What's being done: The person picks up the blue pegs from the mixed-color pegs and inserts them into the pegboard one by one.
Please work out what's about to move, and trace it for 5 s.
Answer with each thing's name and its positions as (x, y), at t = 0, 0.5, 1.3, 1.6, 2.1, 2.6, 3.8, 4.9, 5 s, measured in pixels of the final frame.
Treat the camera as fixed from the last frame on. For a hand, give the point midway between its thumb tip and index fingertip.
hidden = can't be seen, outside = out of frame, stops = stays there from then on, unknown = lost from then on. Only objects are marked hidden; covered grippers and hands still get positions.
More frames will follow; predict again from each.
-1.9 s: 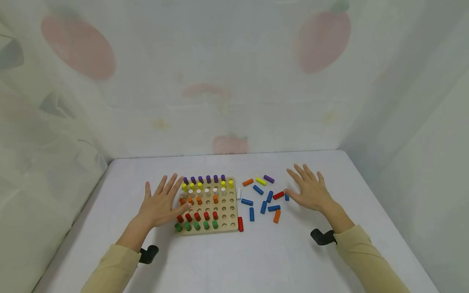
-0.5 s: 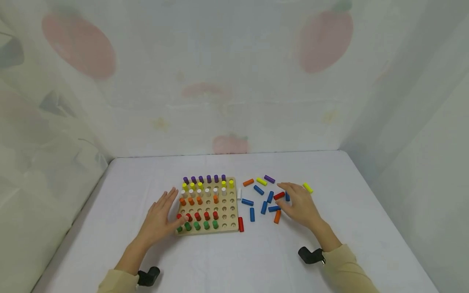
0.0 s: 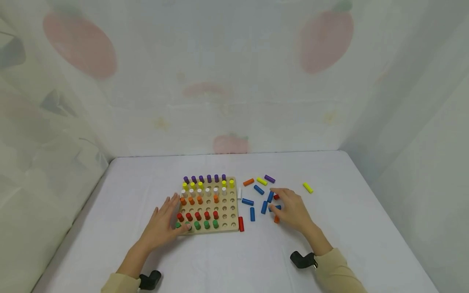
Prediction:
blue peg: (253, 214) (253, 214) (253, 214) (253, 214) (253, 214) (253, 214) (252, 212) (246, 204) (244, 204)
right hand: (265, 200) (259, 204) (247, 212) (246, 214) (246, 214) (245, 215) (245, 213) (238, 204) (238, 204)

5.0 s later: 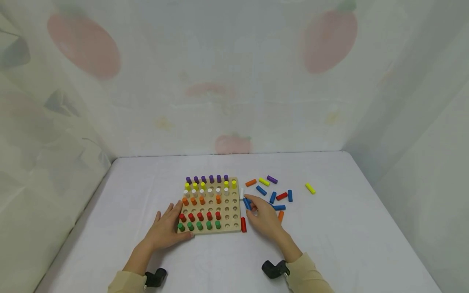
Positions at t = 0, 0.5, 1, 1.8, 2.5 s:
blue peg: (247, 204) (244, 204) (239, 202) (226, 199) (215, 194)
right hand: (240, 204) (238, 203) (234, 203) (223, 200) (211, 192)

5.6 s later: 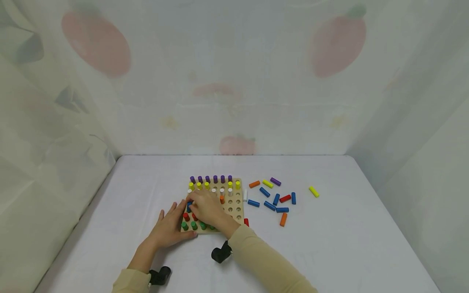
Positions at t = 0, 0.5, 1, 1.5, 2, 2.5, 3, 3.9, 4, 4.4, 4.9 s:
right hand: (182, 204) (181, 204) (180, 205) (181, 205) (190, 199) (210, 191) (231, 189) (244, 198) (245, 198) (245, 201) (246, 203)

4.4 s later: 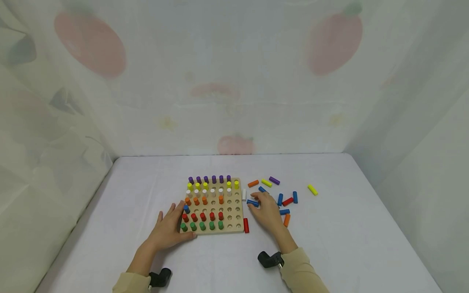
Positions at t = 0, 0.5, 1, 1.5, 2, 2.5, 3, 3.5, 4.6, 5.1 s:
blue peg: (253, 203) (253, 203) (253, 203) (253, 203) (252, 200) (249, 197) (241, 196) (233, 197) (218, 202) (211, 202)
right hand: (244, 201) (245, 203) (245, 205) (245, 204) (245, 201) (242, 198) (236, 198) (229, 199) (214, 201) (205, 201)

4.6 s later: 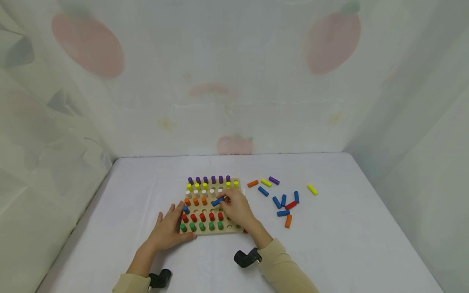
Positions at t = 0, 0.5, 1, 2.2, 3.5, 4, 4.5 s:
blue peg: (218, 202) (210, 202) (202, 205) (197, 208) stops
right hand: (213, 201) (204, 201) (195, 203) (190, 207) (186, 208) (186, 208) (190, 204)

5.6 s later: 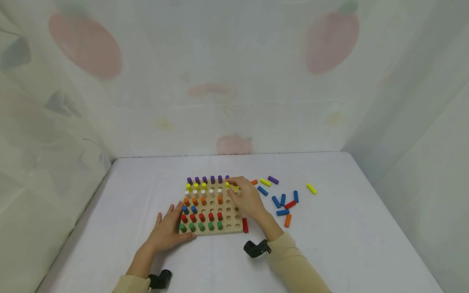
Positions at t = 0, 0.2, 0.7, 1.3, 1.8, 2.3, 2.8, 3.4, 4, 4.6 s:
blue peg: (262, 190) (262, 190) (262, 190) (262, 190) (262, 190) (262, 190) (263, 190) (262, 186) (255, 187) (243, 190)
right hand: (221, 186) (228, 185) (244, 181) (253, 185) (256, 189) (256, 190) (256, 190) (255, 185) (246, 187) (236, 190)

